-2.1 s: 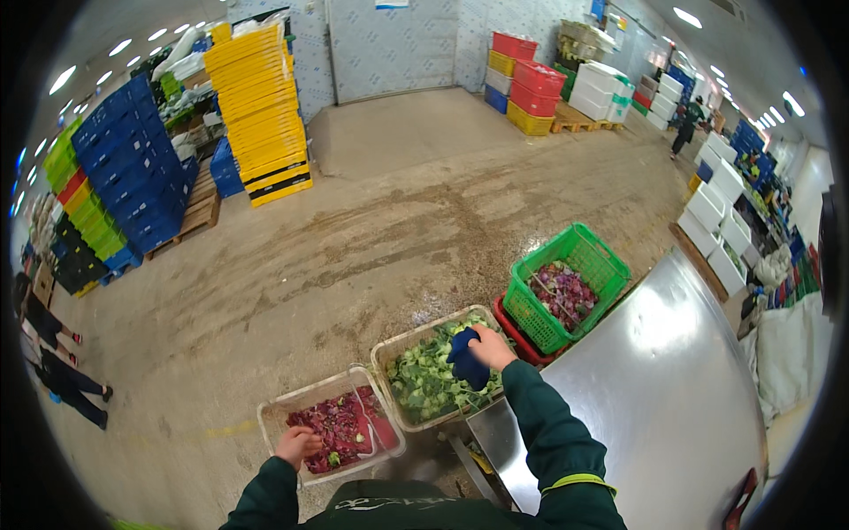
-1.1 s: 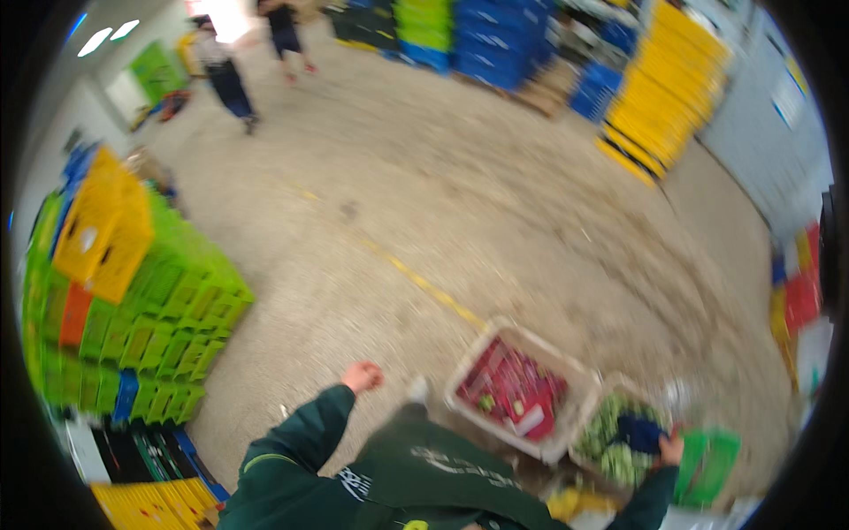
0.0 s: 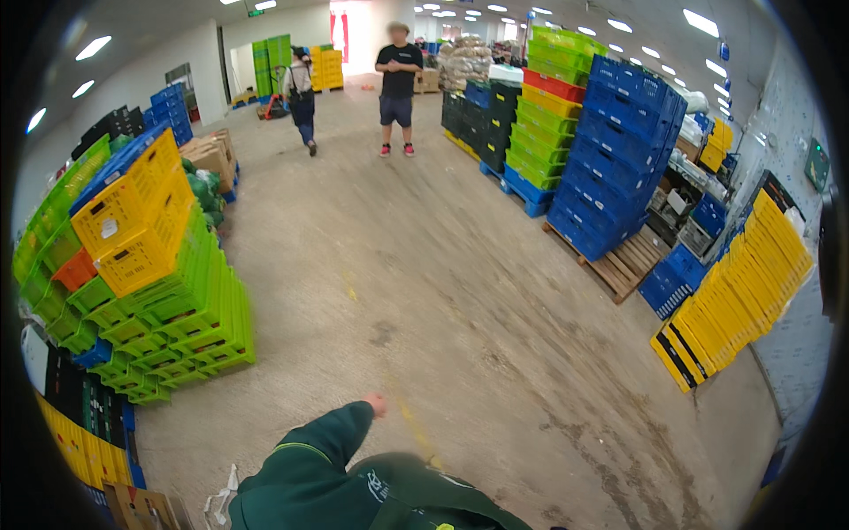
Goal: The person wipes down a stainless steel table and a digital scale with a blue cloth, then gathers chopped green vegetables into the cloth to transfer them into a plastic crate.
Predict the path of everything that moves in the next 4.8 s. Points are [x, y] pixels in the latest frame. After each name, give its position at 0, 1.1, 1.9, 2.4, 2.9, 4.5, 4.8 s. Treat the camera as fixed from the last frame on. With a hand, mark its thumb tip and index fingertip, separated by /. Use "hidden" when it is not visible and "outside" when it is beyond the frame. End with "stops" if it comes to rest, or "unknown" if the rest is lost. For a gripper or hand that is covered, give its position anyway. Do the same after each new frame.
left hand: [388, 402]/[389, 407] [651, 402]/[649, 404] [721, 463]/[716, 466] [739, 490]/[737, 492] [735, 506]/[734, 507] unknown

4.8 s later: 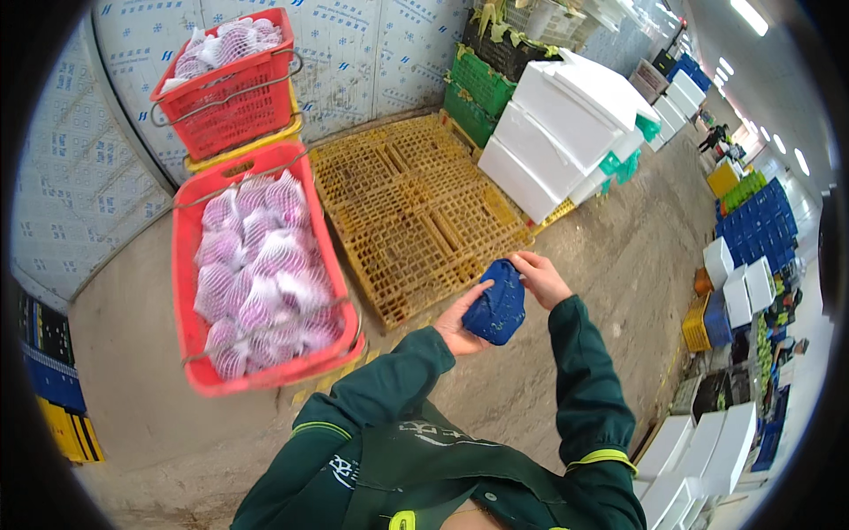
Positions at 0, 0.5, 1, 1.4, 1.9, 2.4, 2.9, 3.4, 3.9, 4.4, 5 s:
blue cloth: [496, 303] [470, 123] [464, 67] [467, 4] outside outside outside outside outside outside outside
left hand: [482, 280]/[502, 287] [455, 116]/[470, 110] [471, 56]/[461, 68] outside/[469, 4] outside outside outside outside outside outside outside
right hand: [518, 255]/[507, 256] [487, 101]/[466, 105] [452, 53]/[452, 57] outside/[462, 2] outside outside outside outside outside outside outside

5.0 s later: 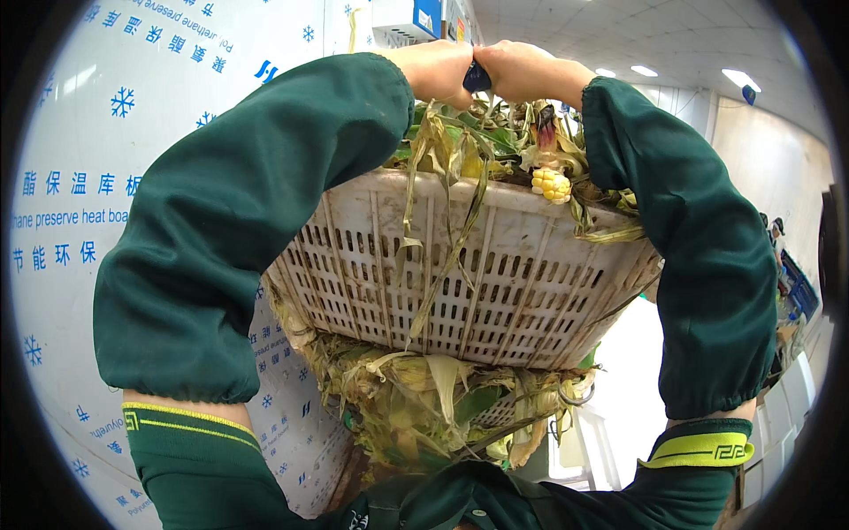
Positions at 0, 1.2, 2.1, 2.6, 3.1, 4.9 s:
blue cloth: [476, 76] [444, 53] [457, 73] [477, 81] [486, 87] [486, 54]
left hand: [461, 100]/[461, 74] [450, 2]/[486, 55] [465, 37]/[462, 70] [472, 62]/[469, 59] [476, 64]/[469, 62] [484, 26]/[478, 20]
right hand: [493, 85]/[480, 71] [490, 40]/outside [489, 66]/[481, 50] [494, 95]/[492, 74] [498, 105]/[495, 88] [497, 81]/[500, 74]

